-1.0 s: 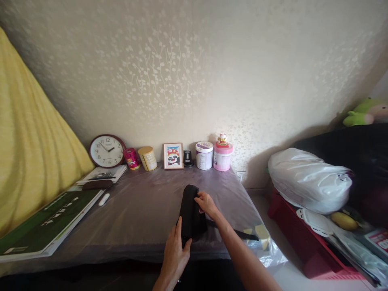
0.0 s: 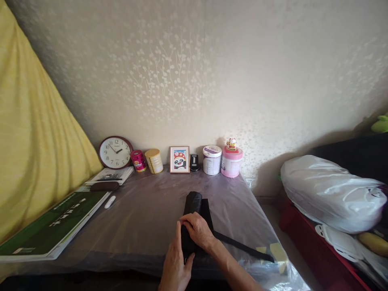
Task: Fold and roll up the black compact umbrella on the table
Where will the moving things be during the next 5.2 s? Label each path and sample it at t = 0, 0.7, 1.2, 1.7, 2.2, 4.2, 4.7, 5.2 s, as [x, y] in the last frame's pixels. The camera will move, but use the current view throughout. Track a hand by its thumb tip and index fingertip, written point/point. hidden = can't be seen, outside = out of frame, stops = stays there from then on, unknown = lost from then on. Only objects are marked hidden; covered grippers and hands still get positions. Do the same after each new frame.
black compact umbrella: [193, 223] [193, 224] [194, 223] [193, 223] [192, 224] [193, 216] [197, 214] [198, 214]
left hand: [189, 250]/[180, 227] [187, 252]/[183, 228] [187, 250]/[183, 227] [187, 250]/[183, 227] [187, 250]/[182, 227] [196, 264]/[186, 246] [207, 261]/[199, 240] [206, 261]/[196, 231]
right hand: [186, 221]/[179, 221] [186, 203]/[182, 206] [206, 194]/[204, 192] [204, 209]/[204, 204] [195, 207]/[196, 202] [194, 200]/[198, 196] [198, 197]/[197, 195] [200, 201]/[196, 202]

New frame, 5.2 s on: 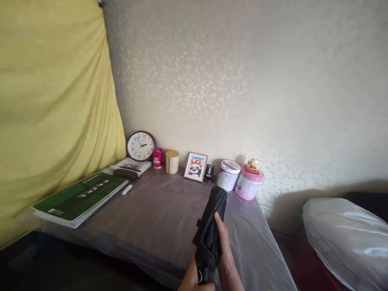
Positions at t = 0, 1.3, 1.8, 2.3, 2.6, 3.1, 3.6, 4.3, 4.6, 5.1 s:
black compact umbrella: [210, 229] [209, 239] [209, 238] [207, 239] [206, 235] [204, 235] [201, 236] [201, 238] stops
left hand: [212, 285]/[204, 247] [200, 290]/[198, 240] outside/[196, 239] outside/[195, 240] [194, 284]/[195, 240] [194, 263]/[193, 229] [188, 266]/[194, 230] [187, 265]/[200, 239] [187, 268]/[195, 237] [180, 274]/[185, 238]
right hand: [216, 215]/[210, 215] [212, 220]/[208, 222] [211, 221]/[209, 221] [208, 224]/[206, 222] [205, 224]/[205, 221] [207, 228]/[208, 225] [204, 236]/[201, 232] [206, 233]/[205, 233] [198, 230]/[196, 229] [202, 224]/[198, 220]

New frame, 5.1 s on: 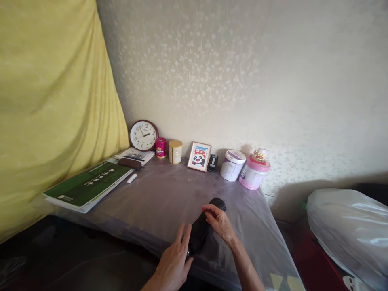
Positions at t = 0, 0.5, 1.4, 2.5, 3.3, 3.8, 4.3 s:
black compact umbrella: [203, 226] [205, 224] [199, 218] [207, 211] [204, 214] [216, 228] [215, 229]
left hand: [186, 257]/[190, 225] [181, 257]/[194, 228] [166, 238]/[181, 211] [190, 228]/[187, 231] unknown
right hand: [207, 212]/[202, 208] [219, 221]/[215, 218] [239, 230]/[234, 227] [243, 232]/[237, 233] [224, 226]/[225, 238] [251, 251]/[251, 258] [229, 216]/[221, 206]

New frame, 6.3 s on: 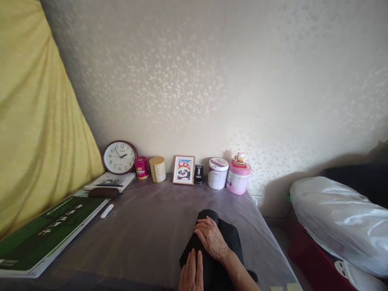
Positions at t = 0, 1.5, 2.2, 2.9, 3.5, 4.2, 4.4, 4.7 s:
left hand: [190, 277]/[199, 253] outside/[198, 253] outside/[189, 261] [191, 276]/[203, 254] [188, 289]/[198, 250] outside/[193, 247] outside/[195, 248] outside/[195, 250]
right hand: [198, 230]/[193, 234] [205, 223]/[204, 224] [194, 229]/[191, 233] [198, 237]/[192, 238] [212, 210]/[210, 207] [232, 228]/[230, 232] [232, 229]/[232, 237] [229, 221]/[229, 232]

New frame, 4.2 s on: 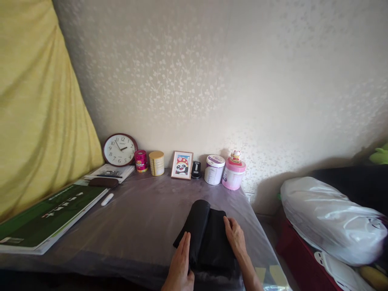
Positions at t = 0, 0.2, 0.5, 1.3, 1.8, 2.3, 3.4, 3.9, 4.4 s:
left hand: [184, 272]/[188, 233] [185, 277]/[190, 234] [185, 278]/[190, 236] [183, 276]/[188, 241] [193, 268]/[197, 238] [188, 273]/[191, 236] [182, 268]/[185, 231] [182, 273]/[186, 232] [185, 278]/[190, 235]
right hand: [225, 218]/[223, 222] [225, 219]/[224, 226] [222, 211]/[221, 221] [196, 205]/[196, 205] [192, 214]/[188, 217] [195, 212]/[190, 210] [220, 214]/[218, 219] [222, 218]/[221, 224] [211, 205]/[208, 209]

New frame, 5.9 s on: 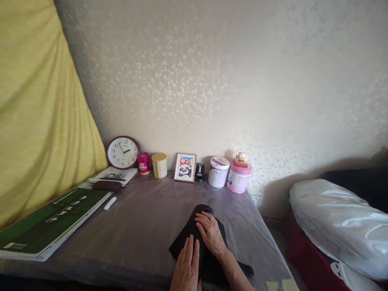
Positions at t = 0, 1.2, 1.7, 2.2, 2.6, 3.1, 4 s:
left hand: [190, 280]/[198, 242] [188, 287]/[193, 240] [182, 277]/[188, 235] [185, 285]/[192, 239] [186, 290]/[192, 240] [186, 287]/[190, 244] [183, 283]/[193, 243]
right hand: [199, 224]/[194, 221] [231, 220]/[226, 221] [222, 222]/[220, 224] [225, 220]/[222, 228] [214, 209]/[212, 213] [203, 208]/[202, 208] [194, 231]/[188, 229]

